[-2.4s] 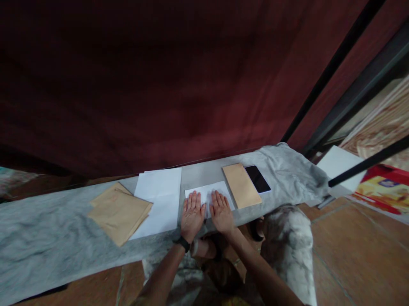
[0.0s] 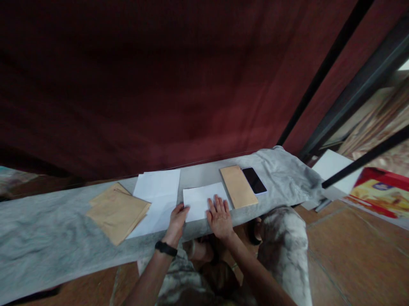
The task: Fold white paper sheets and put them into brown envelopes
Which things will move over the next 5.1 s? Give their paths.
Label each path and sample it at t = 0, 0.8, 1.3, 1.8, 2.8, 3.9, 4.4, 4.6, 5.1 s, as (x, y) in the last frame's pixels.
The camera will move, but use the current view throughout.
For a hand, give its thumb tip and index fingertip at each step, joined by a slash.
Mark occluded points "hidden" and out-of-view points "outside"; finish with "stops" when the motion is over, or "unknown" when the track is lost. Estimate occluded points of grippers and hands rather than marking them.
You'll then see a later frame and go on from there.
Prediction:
folded white paper sheet: (205, 201) (206, 202) (202, 193) (201, 196) (206, 197) (206, 193) (207, 199) (206, 197) (206, 195)
left hand: (189, 207)/(187, 205) (192, 209)/(189, 210) (190, 202)/(195, 203) (191, 194)/(196, 194) (194, 201)/(192, 203) (188, 193)/(187, 194) (196, 189)/(199, 187) (200, 191)/(203, 184) (209, 212)/(207, 198)
right hand: (208, 212)/(210, 200) (200, 226)/(200, 210) (210, 205)/(204, 198) (211, 208)/(207, 207) (218, 206)/(222, 194) (220, 198)/(220, 196) (214, 211)/(214, 218) (214, 201)/(211, 196) (206, 192)/(207, 184)

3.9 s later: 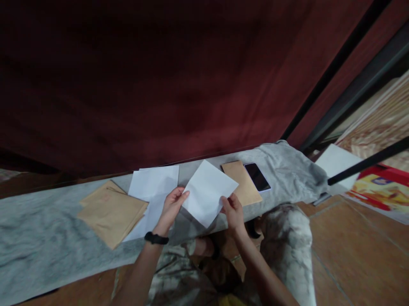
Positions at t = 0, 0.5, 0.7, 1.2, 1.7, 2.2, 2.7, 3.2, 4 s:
left hand: (188, 193)/(188, 193) (196, 187)/(199, 184) (200, 189)/(204, 182) (210, 211)/(209, 196) (202, 210)/(204, 198) (207, 200)/(207, 189) (219, 194)/(221, 184) (209, 193)/(206, 181) (210, 213)/(210, 200)
right hand: (223, 198)/(223, 195) (217, 211)/(216, 218) (216, 201)/(213, 194) (207, 190)/(208, 181) (211, 186)/(210, 179) (211, 202)/(211, 192) (214, 212)/(217, 198) (214, 215)/(220, 200) (217, 222)/(218, 207)

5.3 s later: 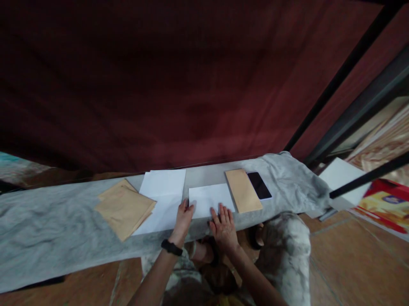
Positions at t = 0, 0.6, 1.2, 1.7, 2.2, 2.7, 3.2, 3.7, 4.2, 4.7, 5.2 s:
left hand: (195, 204)/(191, 202) (198, 200)/(197, 198) (200, 201)/(198, 197) (198, 195)/(196, 194) (210, 219)/(210, 206) (209, 219)/(212, 206) (201, 208)/(197, 197) (207, 204)/(204, 192) (204, 204)/(200, 193) (203, 208)/(194, 196) (199, 221)/(192, 208)
right hand: (212, 223)/(212, 209) (216, 211)/(212, 196) (226, 199)/(224, 197) (227, 209)/(228, 210) (225, 217)/(220, 222) (217, 216)/(214, 207) (215, 211)/(221, 197) (217, 209)/(221, 196) (212, 204)/(215, 192) (216, 211)/(222, 198) (222, 227)/(228, 211)

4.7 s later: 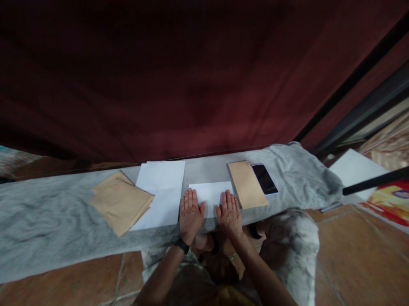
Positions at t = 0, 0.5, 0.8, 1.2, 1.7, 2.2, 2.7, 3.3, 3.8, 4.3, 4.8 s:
left hand: (203, 203)/(194, 191) (199, 217)/(192, 203) (214, 221)/(211, 205) (214, 226)/(218, 210) (199, 200)/(199, 190) (198, 191)/(198, 190) (191, 206)/(188, 207) (195, 200)/(195, 193) (197, 196)/(198, 190) (198, 196)/(198, 190) (200, 201)/(199, 196)
right hand: (218, 207)/(225, 193) (223, 223)/(231, 208) (224, 225)/(231, 209) (218, 228)/(218, 212) (220, 230)/(219, 214) (223, 227)/(220, 212) (221, 230)/(214, 212) (225, 207)/(222, 208) (226, 205)/(229, 196) (226, 206)/(228, 194) (218, 208)/(218, 196)

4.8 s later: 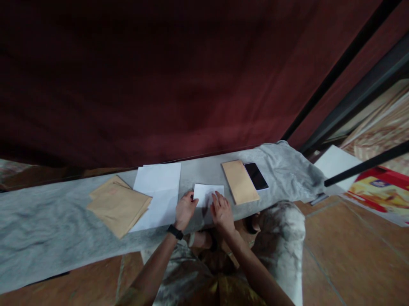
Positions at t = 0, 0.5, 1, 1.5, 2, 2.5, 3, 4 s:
folded white paper sheet: (209, 196) (209, 196) (209, 196) (208, 196) (209, 196) (211, 181) (207, 198) (207, 198)
left hand: (197, 200)/(196, 196) (209, 202)/(211, 192) (210, 203)/(213, 190) (204, 204)/(200, 191) (214, 189)/(215, 185) (213, 186)/(214, 185) (212, 212)/(215, 209) (202, 202)/(200, 190)
right hand: (214, 206)/(213, 195) (213, 208)/(214, 195) (214, 200)/(213, 190) (212, 208)/(215, 195) (213, 216)/(217, 201) (225, 210)/(226, 196) (218, 208)/(215, 197) (213, 202)/(218, 189)

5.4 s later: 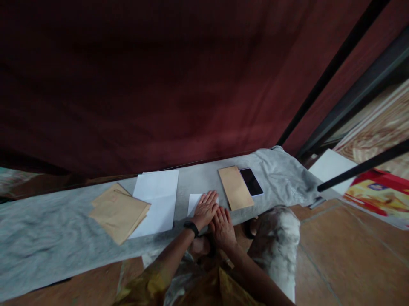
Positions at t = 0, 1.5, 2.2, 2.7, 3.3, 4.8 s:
folded white paper sheet: (203, 205) (203, 206) (210, 201) (205, 204) stops
left hand: (216, 205)/(219, 196) (193, 198)/(194, 198) (200, 203)/(200, 200) (194, 204)/(191, 191) (206, 208)/(206, 197) (209, 210)/(208, 198)
right hand: (211, 223)/(212, 211) (212, 226)/(213, 211) (215, 200)/(207, 202) (213, 213)/(210, 204) (212, 210)/(212, 198) (214, 221)/(213, 208)

